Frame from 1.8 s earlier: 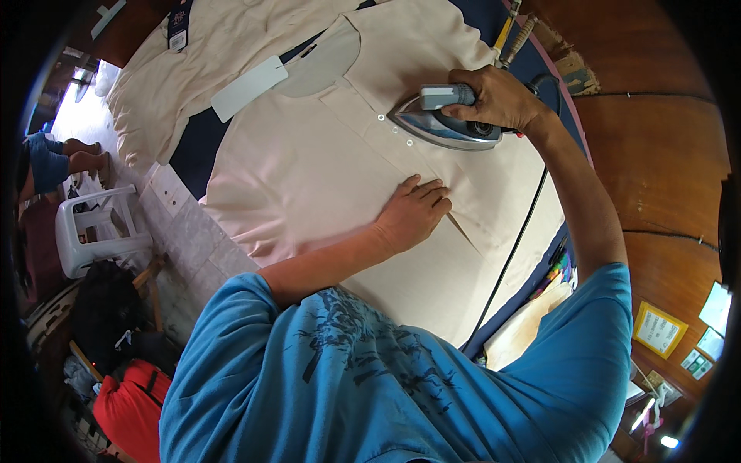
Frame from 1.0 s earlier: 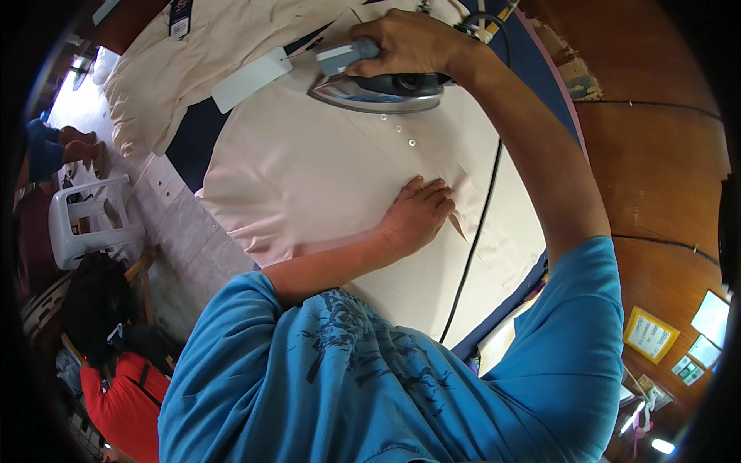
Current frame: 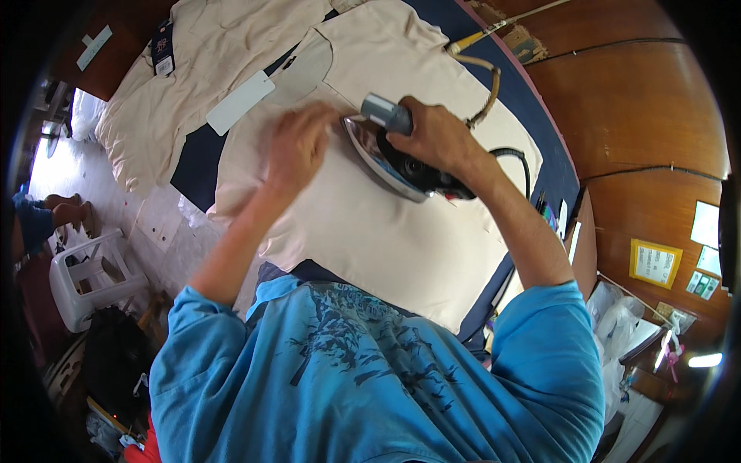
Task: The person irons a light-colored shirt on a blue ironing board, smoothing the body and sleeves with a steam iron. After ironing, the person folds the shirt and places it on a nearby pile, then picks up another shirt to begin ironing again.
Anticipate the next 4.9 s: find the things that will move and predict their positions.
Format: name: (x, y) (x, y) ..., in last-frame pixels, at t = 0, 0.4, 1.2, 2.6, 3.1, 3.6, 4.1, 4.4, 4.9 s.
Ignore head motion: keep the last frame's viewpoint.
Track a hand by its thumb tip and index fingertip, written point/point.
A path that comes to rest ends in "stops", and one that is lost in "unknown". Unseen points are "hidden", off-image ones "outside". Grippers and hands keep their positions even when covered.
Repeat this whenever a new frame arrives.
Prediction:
steam iron: (399, 156) (381, 171) (434, 231) (485, 288) (539, 275) (542, 274) hidden hidden hidden
cream button-up shirt: (365, 191) (365, 191) (365, 191) (365, 191) (365, 191) (376, 181) (374, 193) (363, 172) (297, 207)
left hand: (330, 137)/(340, 117) (324, 99)/(332, 72) (330, 95)/(335, 69) (315, 242)/(320, 224) (314, 257)/(315, 251) (322, 259)/(324, 253) (315, 286)/(317, 276) (321, 296)/(319, 288) (199, 281)/(201, 281)
right hand: (393, 134)/(403, 112) (372, 138)/(392, 131) (443, 204)/(456, 187) (496, 281)/(506, 260) (554, 259)/(557, 253) (560, 253)/(582, 245) (454, 109)/(455, 93) (434, 71)/(441, 63) (407, 66)/(407, 65)

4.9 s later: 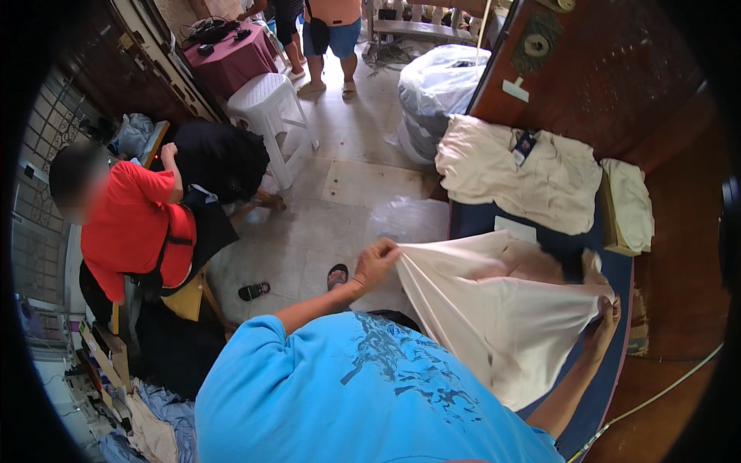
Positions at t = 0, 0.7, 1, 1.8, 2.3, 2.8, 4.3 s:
cream button-up shirt: (504, 301) (369, 130) (365, 89) (389, 34) (397, 8) outside (384, 3)
left hand: (399, 251)/(396, 252) (273, 112)/(273, 103) (275, 91)/(275, 83) (327, 33)/(329, 28) outside outside outside
right hand: (603, 297)/(603, 297) (453, 66)/(453, 67) (433, 29)/(440, 27) outside outside outside outside

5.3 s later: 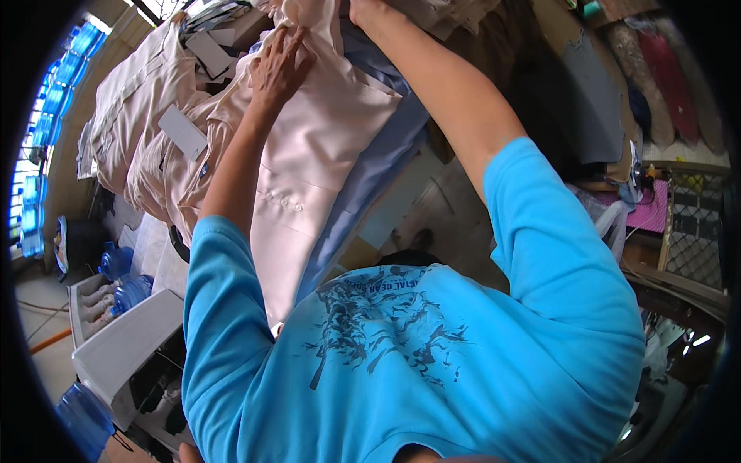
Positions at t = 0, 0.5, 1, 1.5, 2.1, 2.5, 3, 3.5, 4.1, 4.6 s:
cream button-up shirt: (295, 156) (318, 148) (318, 154) (302, 159) (326, 152) (312, 140) (329, 146) hidden hidden hidden
left hand: (314, 56)/(304, 30) (347, 37)/(329, 20) (340, 85)/(329, 61) (356, 184)/(350, 163) (368, 96)/(373, 87) (368, 88)/(367, 77) (479, 159)/(483, 136) (467, 183)/(463, 178) (583, 301)/(572, 301) (633, 303)/(631, 292)
right hand: outside (392, 106)/(401, 109) (391, 108)/(399, 110) (375, 93)/(378, 94) (378, 104)/(384, 100) (402, 125)/(398, 111) (523, 294)/(523, 289) (495, 321)/(491, 318) (503, 346)/(499, 345) (535, 378)/(532, 376)

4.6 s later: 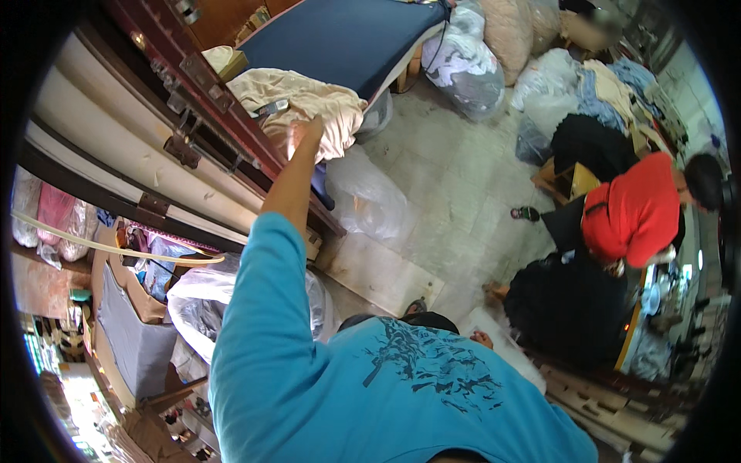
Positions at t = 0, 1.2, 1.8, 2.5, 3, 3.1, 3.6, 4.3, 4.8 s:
cream button-up shirt: (295, 106) hidden outside (356, 6) (341, 8) (342, 4) outside (336, 23) (350, 3)
right hand: (489, 307)/(487, 307) (456, 50)/(452, 50) (401, 22)/(391, 21) (411, 20)/(404, 18) outside unknown

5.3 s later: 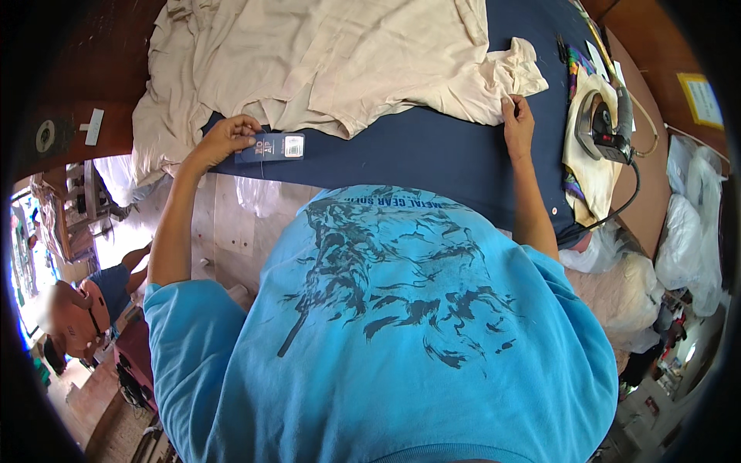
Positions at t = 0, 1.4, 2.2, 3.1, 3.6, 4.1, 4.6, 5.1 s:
cream button-up shirt: (336, 58) (361, 54) (357, 36) (365, 52) (353, 54) (355, 47) (352, 48) (372, 39)
left hand: (254, 138)/(257, 132) (351, 141)/(340, 118) (278, 95)/(278, 85) (295, 121)/(291, 102) (443, 97)/(458, 81) (496, 146)/(502, 143) (526, 133)/(524, 121) (539, 141)/(535, 138)
right hand: (504, 98)/(506, 97) (496, 112)/(499, 92) (524, 90)/(521, 83) (573, 158)/(573, 153) (530, 155)/(526, 144) (526, 164)/(527, 150) (535, 185)/(540, 181) (539, 165)/(544, 157)

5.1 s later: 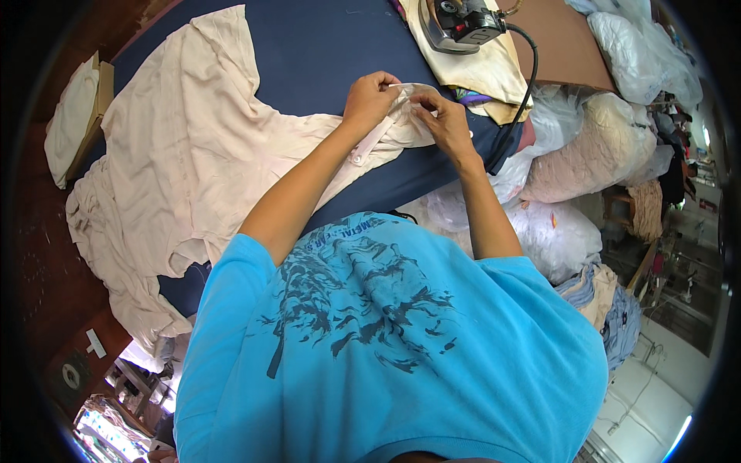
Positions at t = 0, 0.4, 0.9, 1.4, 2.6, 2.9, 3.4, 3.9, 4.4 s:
left hand: (400, 88)/(397, 87) (394, 87)/(395, 90) (373, 101)/(375, 96) (351, 106)/(355, 99) (360, 103)/(360, 99) (356, 93)/(362, 88) (355, 80)/(353, 74) (355, 80)/(354, 75) (357, 91)/(346, 81)
right hand: (417, 109)/(416, 98) (404, 95)/(405, 89) (383, 104)/(379, 98) (362, 102)/(361, 96) (374, 116)/(368, 107) (369, 98)/(364, 89) (359, 85)/(366, 76) (368, 83)/(364, 78) (380, 92)/(379, 78)

